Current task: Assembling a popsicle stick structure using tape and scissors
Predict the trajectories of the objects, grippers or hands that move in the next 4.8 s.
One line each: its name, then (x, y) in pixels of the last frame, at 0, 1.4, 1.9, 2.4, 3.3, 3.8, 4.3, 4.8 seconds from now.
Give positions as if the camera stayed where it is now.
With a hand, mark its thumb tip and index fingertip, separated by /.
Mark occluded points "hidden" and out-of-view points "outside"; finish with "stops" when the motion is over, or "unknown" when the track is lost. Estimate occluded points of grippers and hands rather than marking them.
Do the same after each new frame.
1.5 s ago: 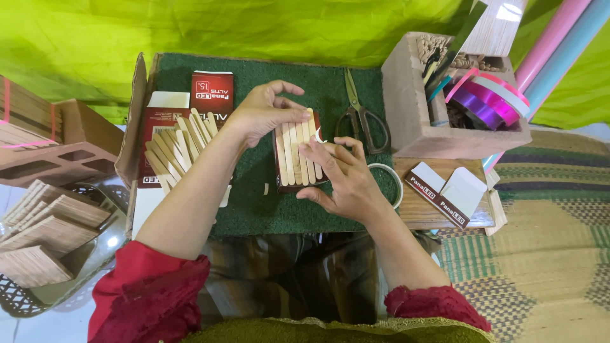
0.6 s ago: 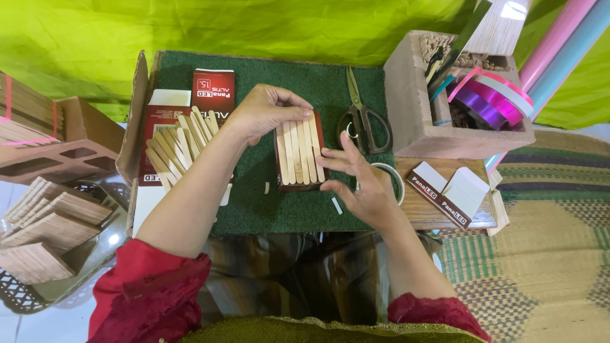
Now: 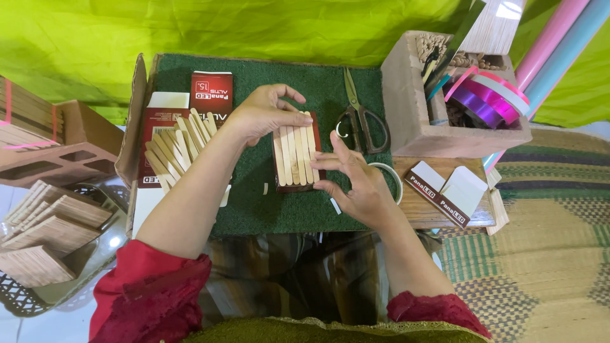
curled white tape backing strip: (340, 131) (333, 133) (330, 136) (329, 132) (315, 134) stops
left hand: (311, 125)/(304, 103) (312, 150)/(319, 120) (312, 153)/(322, 124) (311, 151)/(320, 123) (310, 138)/(312, 112) (296, 148)/(311, 119) (302, 141)/(308, 116) (308, 141)/(311, 117)
right hand: (314, 181)/(333, 132) (313, 180)/(326, 135) (308, 187)/(323, 141) (303, 184)/(321, 136) (301, 181)/(309, 141) stops

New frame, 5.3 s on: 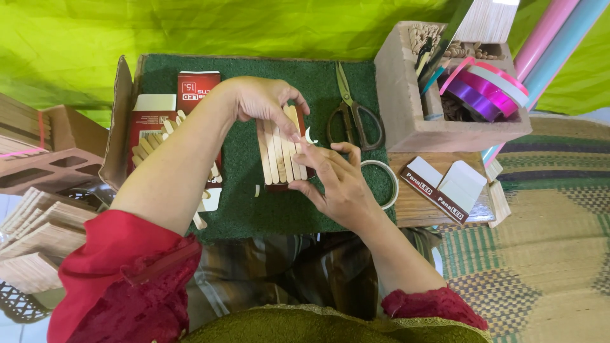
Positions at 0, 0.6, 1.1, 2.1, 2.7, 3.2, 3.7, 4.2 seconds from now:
curled white tape backing strip: (310, 136) (296, 145) (332, 125) (312, 132) (307, 137) (309, 135) (312, 130) (314, 127)
left hand: (301, 141)/(305, 117) (299, 140)/(304, 117) (302, 126)/(298, 98) (296, 147)/(293, 111) (298, 144)/(296, 100) (274, 110)/(289, 104) (273, 106)/(292, 106) (276, 108)/(294, 108)
right hand: (290, 181)/(301, 144) (287, 178)/(288, 150) (299, 187)/(324, 129) (279, 191)/(306, 136) (281, 192)/(301, 140) (283, 187)/(302, 140) (285, 186)/(305, 134) (285, 188)/(307, 132)

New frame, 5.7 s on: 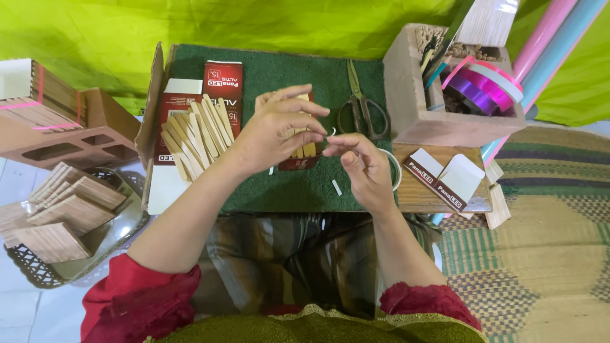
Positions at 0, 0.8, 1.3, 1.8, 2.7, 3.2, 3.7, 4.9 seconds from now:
white tape roll: (383, 170) (383, 170) (383, 170) (383, 170) (378, 168) (379, 172) (370, 183) (360, 195)
wooden popsicle stick: hidden hidden hidden hidden (230, 127) (323, 176) (335, 183) (352, 240)
left hand: (322, 135)/(321, 137) (324, 189)/(319, 196) (305, 190)/(302, 199) (201, 132)/(185, 122) (235, 154)/(250, 146) (344, 187)/(343, 178) (366, 194)/(362, 183) (355, 229)/(360, 221)
right hand: (344, 152)/(329, 139) (345, 172)/(356, 181) (331, 179)/(339, 181) (331, 183)/(332, 177) (376, 188)/(377, 188) (387, 195)/(389, 193) (367, 214)/(371, 206) (386, 203)/(374, 199)

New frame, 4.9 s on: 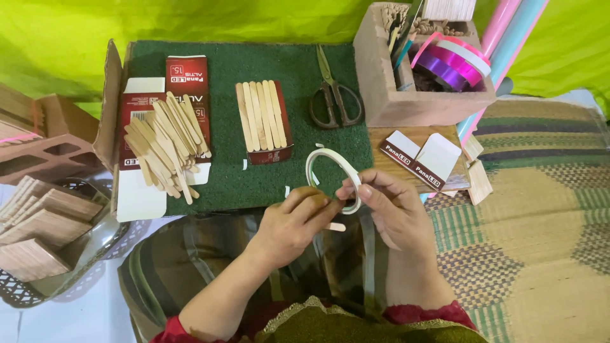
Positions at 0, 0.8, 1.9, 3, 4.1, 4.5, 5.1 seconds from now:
white tape roll: (334, 180) (342, 200) (331, 219) (363, 207) (347, 205) (348, 203) (342, 198)
wooden popsicle stick: (329, 226) hidden (285, 200) (312, 171) (310, 184) (308, 182) (305, 184)
left hand: (330, 215)/(336, 206) (310, 220)/(314, 191) (315, 193)/(322, 186) (313, 182)/(327, 161) (353, 201)/(344, 176) (354, 199)/(347, 172) (348, 196)/(341, 171)
right hand: (359, 185)/(349, 182) (364, 201)/(364, 168) (355, 201)/(355, 201) (372, 173)/(372, 176) (361, 173)/(360, 177) (358, 170)/(354, 172) (343, 177)/(345, 170)

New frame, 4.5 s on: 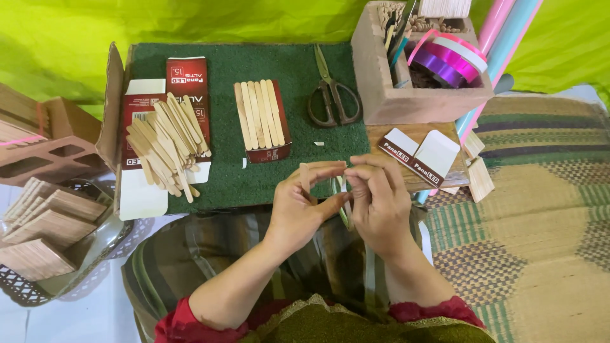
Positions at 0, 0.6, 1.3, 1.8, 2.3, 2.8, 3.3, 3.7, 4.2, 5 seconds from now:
white tape roll: (343, 202) (338, 197) (339, 198) (340, 206) (330, 193) (321, 192) (317, 180) (325, 179) (339, 173) (342, 171)
dark-handled scissors: (329, 86) (329, 86) (329, 86) (329, 86) (329, 86) (329, 86) (329, 83) (355, 111) (408, 171) (402, 160)
wooden popsicle stick: (305, 181) (301, 184) (301, 186) (303, 185) (292, 183) (284, 185) (287, 176) (290, 170) (308, 164) (315, 162)
left hand: (351, 197)/(343, 171) (344, 195)/(337, 170) (345, 198)/(338, 171) (342, 203)/(340, 176) (331, 183)/(326, 171) (335, 196)/(327, 173) (329, 189)/(324, 168) (335, 180)/(330, 154) (346, 179)/(346, 145) (351, 174)/(352, 140)
right hand: (353, 169)/(350, 171) (339, 176)/(341, 169) (335, 182)/(339, 168) (338, 188)/(364, 151) (336, 205)/(363, 153) (359, 158)/(362, 137) (325, 109)/(338, 90) (362, 151)/(362, 105) (408, 207)/(401, 166) (402, 192)/(392, 156)

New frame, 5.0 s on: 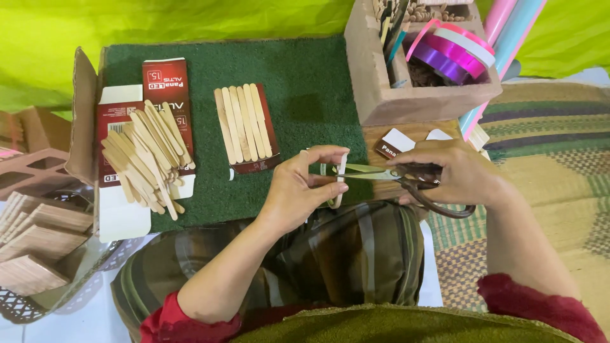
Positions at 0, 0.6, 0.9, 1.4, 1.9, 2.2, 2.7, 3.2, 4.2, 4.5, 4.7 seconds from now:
dark-handled scissors: (399, 175) (404, 174) (402, 175) (402, 174) (401, 174) (402, 176) (421, 178) (377, 209) (367, 191) (365, 179) (362, 176)
wooden popsicle stick: (305, 176) (305, 176) (305, 177) (306, 175) (303, 172) (303, 174) (293, 168) (287, 160) (286, 150) (297, 145) (306, 147)
short cut piece of white tape: hidden hidden hidden hidden hidden (343, 164) (328, 147) (321, 132) (309, 120) (313, 109) (319, 111)
left hand: (344, 188)/(344, 152) (346, 188)/(346, 151) (346, 187)/(347, 152) (346, 187)/(348, 152) (344, 187)/(345, 151) (343, 190)/(345, 156) (337, 178)/(329, 139) (338, 166)/(317, 125) (337, 173)/(304, 113) (342, 169)/(308, 101) (346, 173)/(316, 103)
right hand: (401, 204)/(389, 165) (407, 206)/(391, 165) (407, 206)/(389, 166) (411, 203)/(392, 166) (412, 194)/(395, 164) (411, 202)/(393, 165) (419, 206)/(416, 176) (341, 207)/(363, 181) (327, 195)/(348, 172) (329, 182)/(352, 163) (329, 182)/(350, 163)

